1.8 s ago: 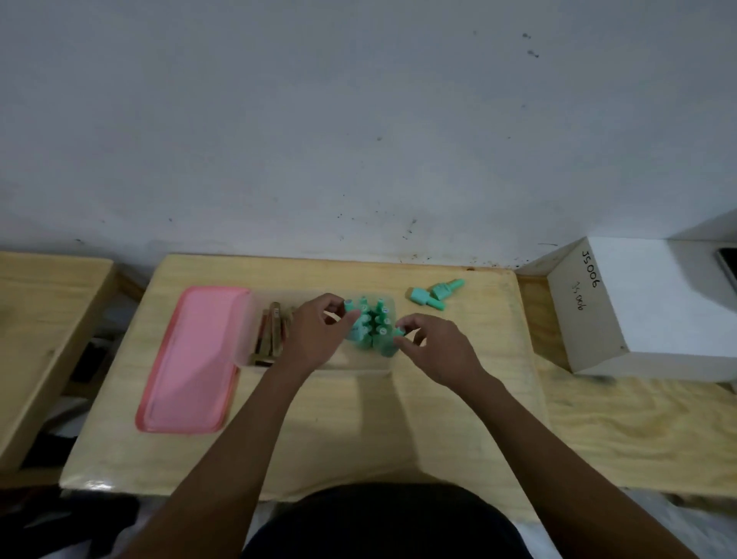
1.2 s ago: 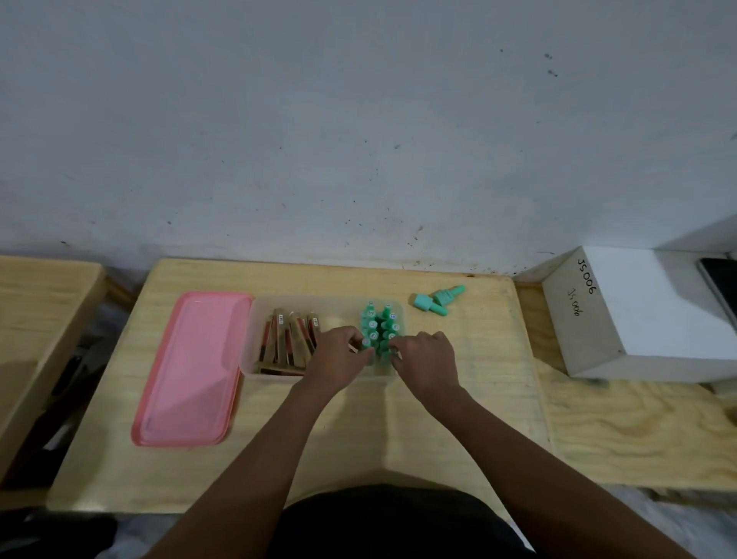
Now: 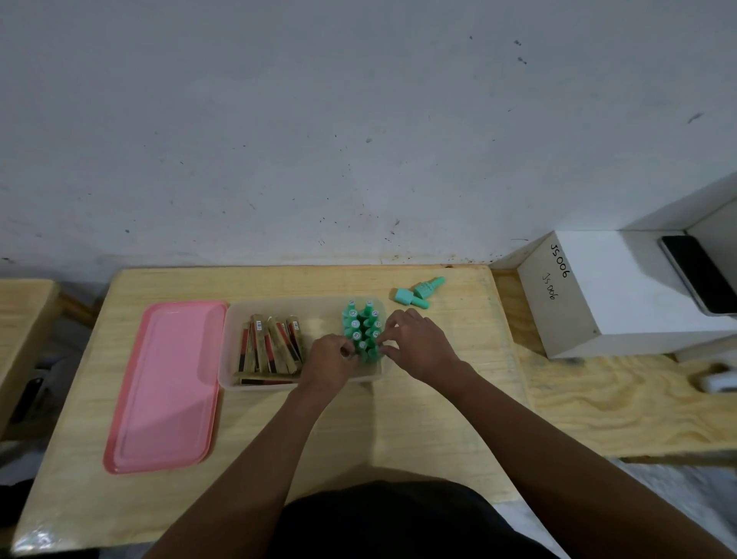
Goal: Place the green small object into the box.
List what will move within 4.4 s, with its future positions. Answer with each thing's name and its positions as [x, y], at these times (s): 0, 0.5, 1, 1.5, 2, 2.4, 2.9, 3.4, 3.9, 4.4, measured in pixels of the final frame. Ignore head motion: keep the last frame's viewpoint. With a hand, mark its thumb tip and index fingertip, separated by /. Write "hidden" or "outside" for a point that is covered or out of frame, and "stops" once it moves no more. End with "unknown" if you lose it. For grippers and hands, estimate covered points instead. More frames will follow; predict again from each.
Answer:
small green bottle: [408, 297] [408, 297] [408, 297] [408, 297] [415, 300] [411, 308] [414, 273] [377, 295] [347, 325] [348, 345]
small green bottle: [427, 287] [427, 287] [427, 287] [427, 287] [431, 286] [425, 290] [443, 287] [424, 291] [394, 332] [376, 358]
left hand: [357, 357]/[356, 356] [361, 353]/[356, 345] [362, 353]/[351, 341] [371, 319]/[358, 321] [418, 302]/[416, 286] [413, 305]/[411, 294] [421, 259]/[425, 262] [379, 283]/[382, 281] [348, 308]/[349, 311] [348, 345]/[349, 334]
right hand: [379, 344]/[376, 335] [392, 334]/[388, 327] [406, 345]/[396, 341] [449, 335]/[442, 332] [455, 286]/[445, 271] [442, 286]/[437, 281] [461, 289]/[455, 285] [443, 292]/[436, 285] [410, 327]/[401, 321] [382, 353]/[374, 349]

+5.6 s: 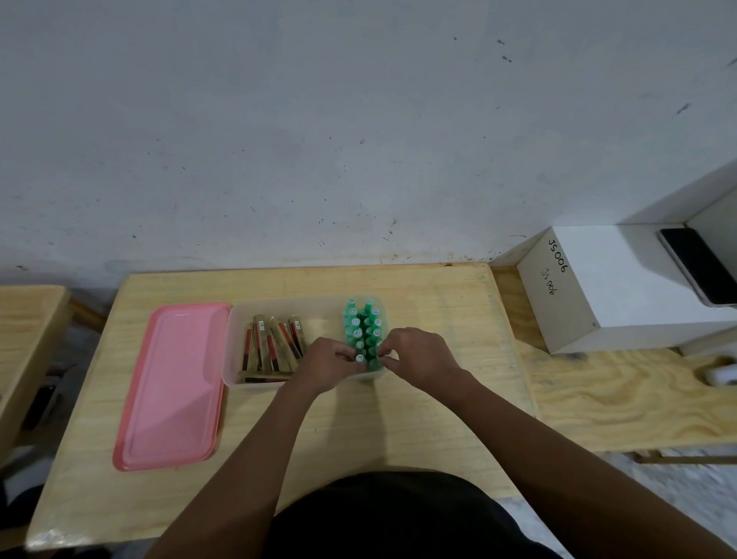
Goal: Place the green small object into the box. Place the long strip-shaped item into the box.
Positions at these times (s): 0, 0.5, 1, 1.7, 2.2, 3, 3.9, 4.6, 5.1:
left hand: [369, 366]/[361, 358] [367, 361]/[359, 355] [365, 348]/[360, 341] [233, 332]/[221, 326] [231, 338]/[230, 336] [229, 335]/[229, 332] stops
right hand: [380, 352]/[375, 348] [383, 350]/[382, 336] [388, 347]/[389, 331] [330, 338]/[325, 334] [254, 348]/[260, 347] [256, 340]/[265, 346] [257, 343]/[254, 352] [254, 349]/[269, 358] [268, 346]/[267, 361]

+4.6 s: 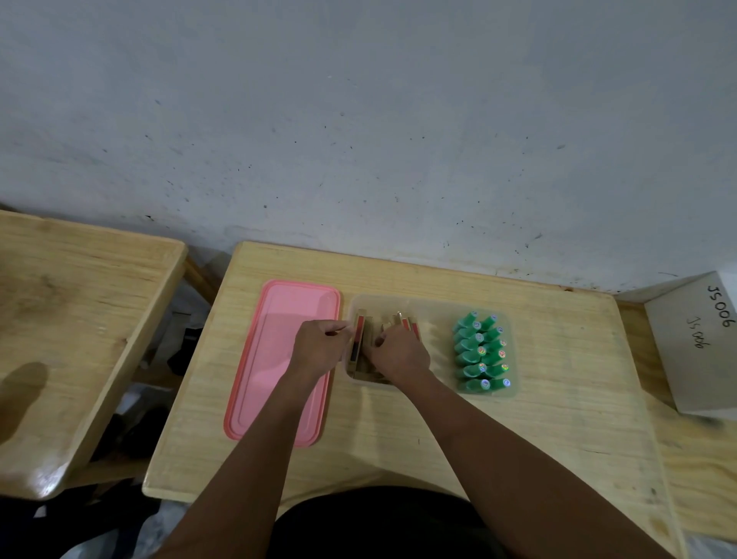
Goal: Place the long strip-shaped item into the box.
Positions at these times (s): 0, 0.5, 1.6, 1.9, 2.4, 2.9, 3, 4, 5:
right hand: [365, 343]/[376, 355] [379, 342]/[379, 359] [371, 345]/[375, 332] [376, 345]/[381, 331] [373, 350]/[380, 333] [378, 346]/[378, 339] [378, 348]/[379, 337] [374, 331]/[369, 313] [400, 373]/[385, 369]

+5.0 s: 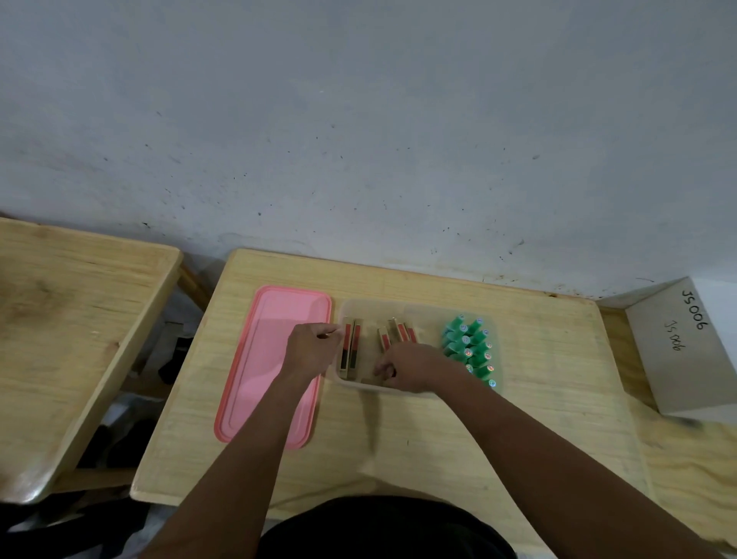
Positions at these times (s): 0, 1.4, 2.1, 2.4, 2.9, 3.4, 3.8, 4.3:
slim gold, red and black carton: [381, 376] [372, 343] [378, 352] [380, 356] [361, 335] [359, 344] [360, 345] hidden
right hand: [389, 375]/[375, 371] [371, 333]/[366, 344] [377, 346]/[378, 339] [384, 354]/[384, 335] [353, 330]/[370, 308] [356, 333]/[358, 333] [354, 333]/[355, 338] [399, 360]/[401, 364]

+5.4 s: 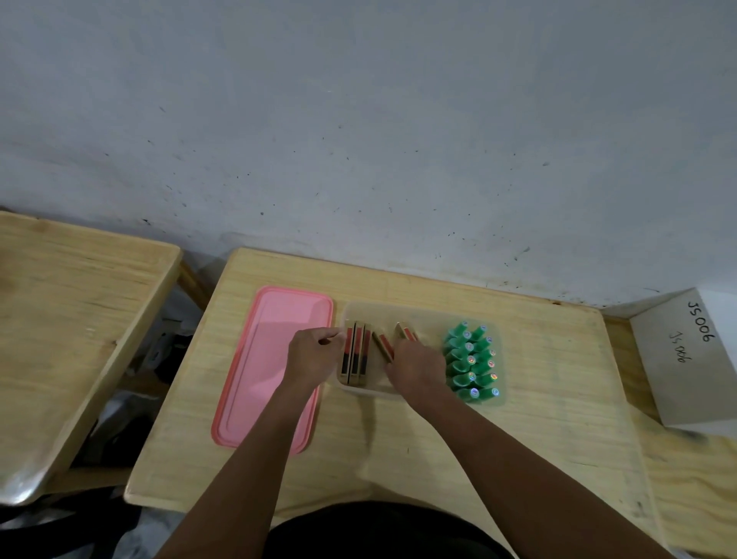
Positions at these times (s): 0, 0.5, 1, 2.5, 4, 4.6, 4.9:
slim gold, red and black carton: [410, 337] [410, 337] [410, 337] [410, 337] [387, 357] [387, 344] [389, 341]
right hand: [395, 357]/[398, 359] [369, 345]/[364, 357] [372, 340]/[371, 323] [374, 356]/[370, 354] [382, 341]/[383, 353] [377, 341]/[372, 344] [374, 346]/[370, 342]

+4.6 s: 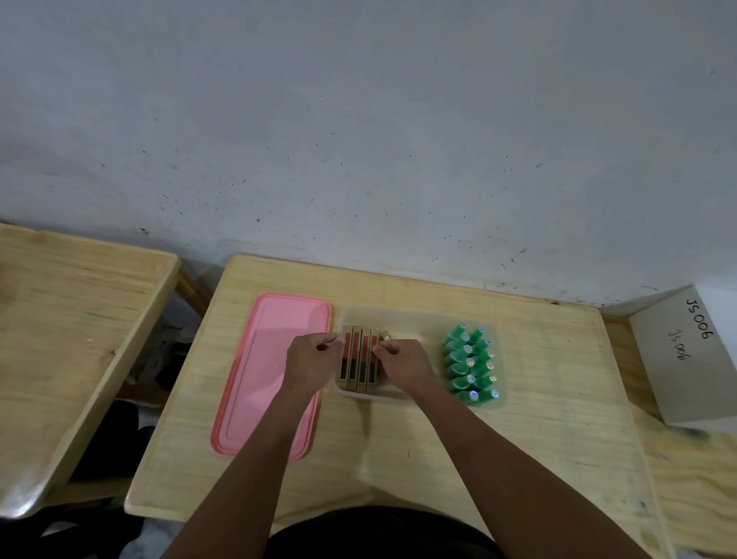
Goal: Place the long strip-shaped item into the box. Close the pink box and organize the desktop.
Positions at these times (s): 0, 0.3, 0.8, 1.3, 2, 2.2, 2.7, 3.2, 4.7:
slim gold, red and black carton: [383, 349] [385, 345] [395, 347] [392, 349] [384, 360] [382, 361] [382, 362] [383, 362] [381, 368]
left hand: [339, 336]/[335, 330] [339, 337]/[335, 330] [338, 338]/[334, 330] [340, 339]/[334, 332] [339, 338]/[335, 331] [338, 338]/[335, 330] [339, 338]/[334, 330] [339, 337]/[335, 331] [237, 353]/[228, 356]
right hand: [375, 345]/[371, 348] [373, 350]/[369, 347] [394, 363]/[400, 347] [392, 361]/[393, 359] [374, 353]/[385, 341] [370, 354]/[383, 339] [369, 353]/[375, 331] [385, 356]/[385, 335] [371, 373]/[368, 379]

